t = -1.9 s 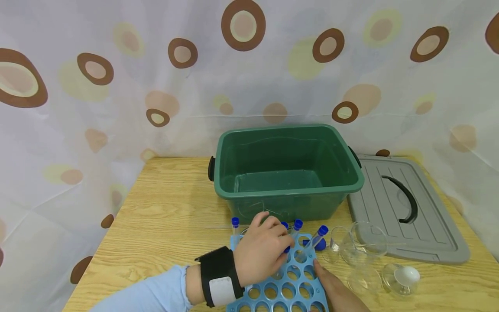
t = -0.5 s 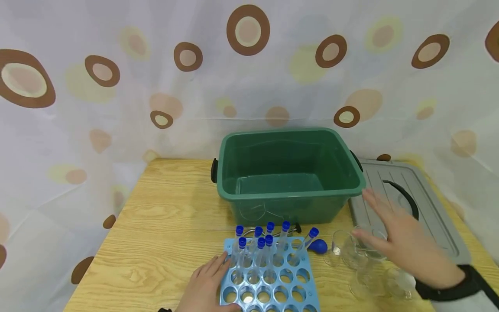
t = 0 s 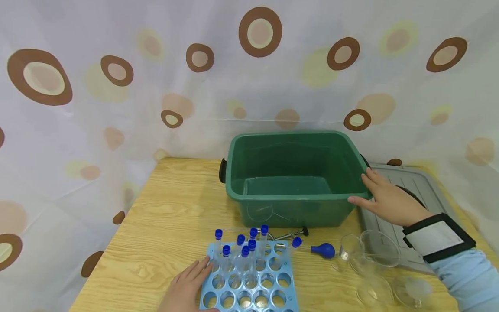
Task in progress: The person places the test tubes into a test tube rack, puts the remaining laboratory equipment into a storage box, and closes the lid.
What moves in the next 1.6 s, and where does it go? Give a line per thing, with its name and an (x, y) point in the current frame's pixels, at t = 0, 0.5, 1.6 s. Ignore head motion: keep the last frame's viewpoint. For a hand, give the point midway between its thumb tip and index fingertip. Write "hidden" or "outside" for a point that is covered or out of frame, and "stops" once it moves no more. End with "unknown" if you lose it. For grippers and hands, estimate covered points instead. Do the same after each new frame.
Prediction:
light blue test tube rack with blue-capped tubes: (249, 282) (218, 279) (165, 268)
left hand: (226, 280) (195, 281) (148, 269)

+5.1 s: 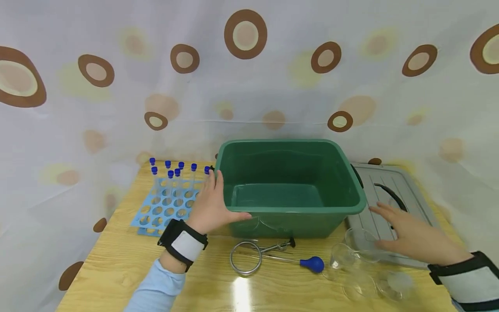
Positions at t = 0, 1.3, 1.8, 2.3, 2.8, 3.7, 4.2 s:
large glass beaker with stirring rod: (360, 250) (400, 209) (349, 159) (272, 168) (242, 185) (239, 185) (235, 184)
right hand: (369, 222) (402, 200) (349, 151) (272, 161) (244, 175) (240, 179) (259, 152)

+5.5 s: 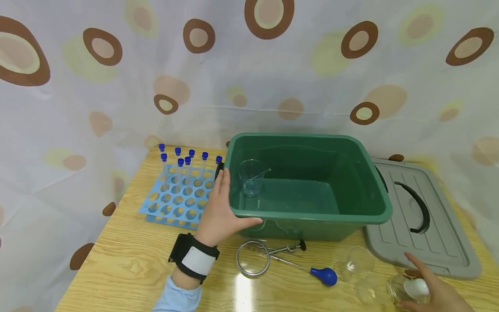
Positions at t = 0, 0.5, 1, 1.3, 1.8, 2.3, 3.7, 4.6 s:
glass alcohol lamp with white cap: (409, 289) (427, 276) (445, 195) (359, 156) (297, 161) (283, 178) (275, 181) (274, 182)
right hand: (402, 267) (419, 253) (428, 184) (354, 149) (293, 158) (281, 176) (274, 180) (298, 156)

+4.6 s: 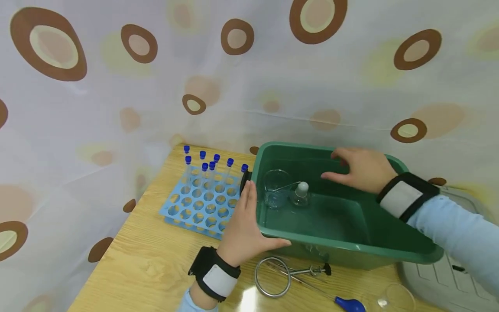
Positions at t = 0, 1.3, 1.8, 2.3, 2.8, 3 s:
conical glass measuring cup: (390, 299) (408, 290) (493, 266) outside outside (493, 141)
right hand: (332, 171) (400, 280) (474, 239) unknown

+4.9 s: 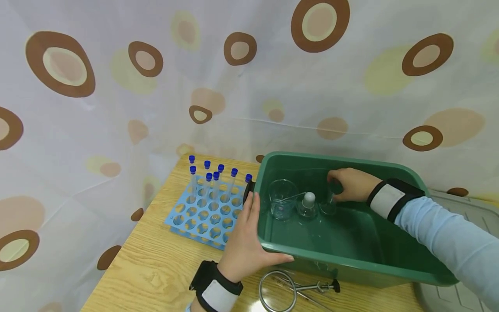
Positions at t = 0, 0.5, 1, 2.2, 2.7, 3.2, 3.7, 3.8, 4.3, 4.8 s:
small glass beaker: hidden hidden hidden hidden outside outside outside outside outside (490, 239)
right hand: (331, 190) (330, 192) (327, 195) (457, 272) unknown

